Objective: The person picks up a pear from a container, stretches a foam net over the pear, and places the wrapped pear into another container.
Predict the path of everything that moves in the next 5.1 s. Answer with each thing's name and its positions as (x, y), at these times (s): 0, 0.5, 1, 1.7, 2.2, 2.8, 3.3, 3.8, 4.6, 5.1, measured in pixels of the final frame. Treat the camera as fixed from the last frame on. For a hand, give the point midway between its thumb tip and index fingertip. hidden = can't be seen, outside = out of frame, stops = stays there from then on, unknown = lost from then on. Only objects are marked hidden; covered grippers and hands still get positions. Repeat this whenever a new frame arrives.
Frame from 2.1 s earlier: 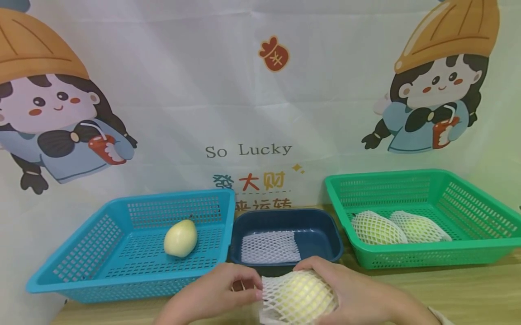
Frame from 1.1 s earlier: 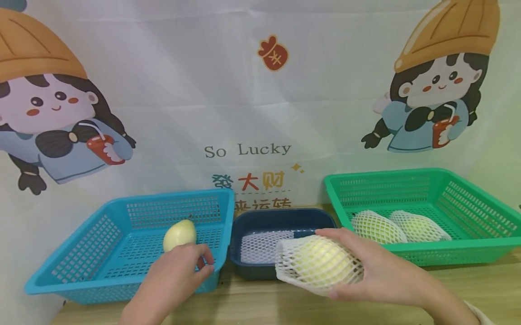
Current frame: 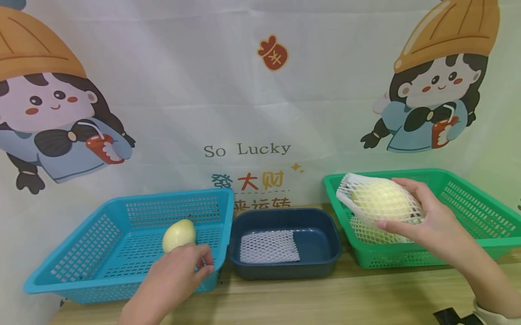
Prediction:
yellow pear in white foam net: (381, 202) (416, 192) (440, 193) (454, 200) (457, 208) (457, 220) (459, 222) (463, 229) stops
right hand: (371, 196) (404, 188) (427, 188) (443, 195) (447, 203) (454, 216) unknown

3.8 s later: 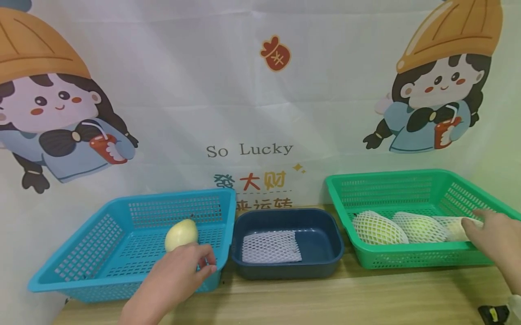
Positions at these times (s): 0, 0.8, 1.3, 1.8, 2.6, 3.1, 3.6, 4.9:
left hand: (212, 262) (212, 262) (212, 263) (212, 263) (213, 259) (192, 228) (184, 227) (190, 233)

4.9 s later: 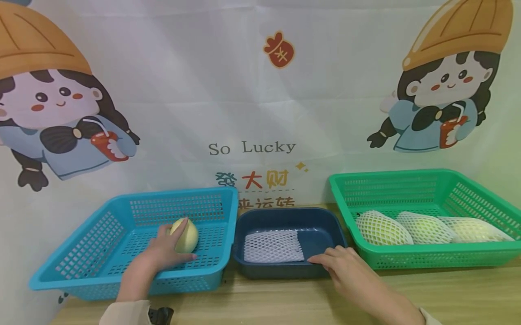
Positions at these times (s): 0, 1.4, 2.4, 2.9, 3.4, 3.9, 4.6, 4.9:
yellow pear: (185, 236) (194, 251) (195, 231) (203, 223) (233, 236) (265, 267) (293, 310) (295, 310)
left hand: (191, 232) (199, 241) (202, 223) (208, 215) (239, 231) (269, 262) (290, 311) (290, 310)

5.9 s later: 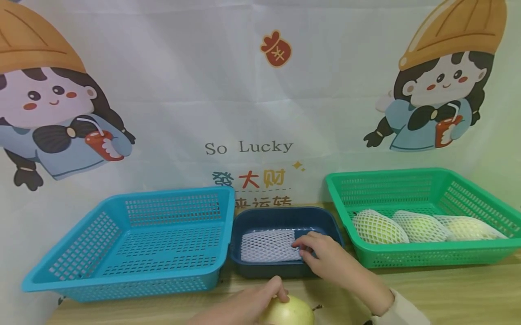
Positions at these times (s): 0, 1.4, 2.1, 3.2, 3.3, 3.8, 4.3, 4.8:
white foam net sleeve: (269, 245) (268, 245) (274, 229) (309, 227) (312, 232) (331, 244) (330, 256) (323, 259)
left hand: (279, 303) (278, 302) (277, 302) (277, 302) (277, 304) (275, 302) (276, 293) (274, 292)
right hand: (287, 243) (275, 256) (280, 242) (317, 204) (321, 202) (329, 203) (318, 211) (314, 213)

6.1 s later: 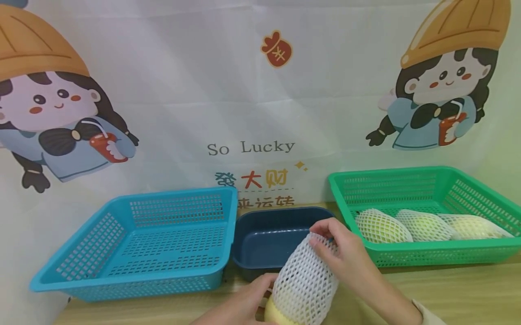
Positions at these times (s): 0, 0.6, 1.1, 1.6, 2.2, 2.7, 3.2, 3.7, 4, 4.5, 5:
white foam net sleeve: (307, 281) (301, 282) (302, 279) (297, 287) (294, 287) (293, 286) (292, 287) (290, 289) (291, 293) stops
left hand: (278, 288) (283, 285) (279, 286) (277, 286) (278, 289) (276, 294) (274, 297) (275, 300) (275, 298) (271, 304) (270, 305)
right hand: (300, 231) (295, 233) (292, 281) (284, 288) (284, 286) (286, 290) (286, 295) (286, 298) (285, 298) (286, 301) (292, 303)

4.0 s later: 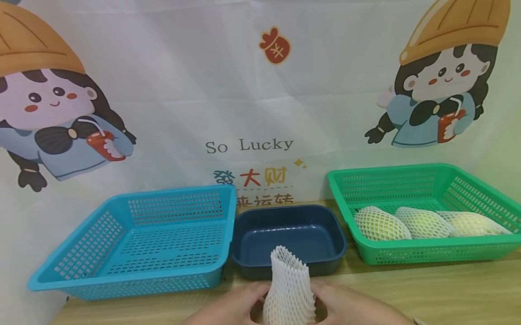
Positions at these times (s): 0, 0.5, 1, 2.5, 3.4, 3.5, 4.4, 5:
yellow pear: (289, 314) (289, 313) (289, 314) (290, 314) (291, 279) (290, 278) (288, 272) (296, 269)
white foam net sleeve: (290, 291) (288, 294) (288, 294) (289, 300) (289, 276) (289, 274) (288, 270) (294, 267)
left hand: (274, 296) (270, 302) (269, 303) (271, 302) (275, 266) (274, 261) stops

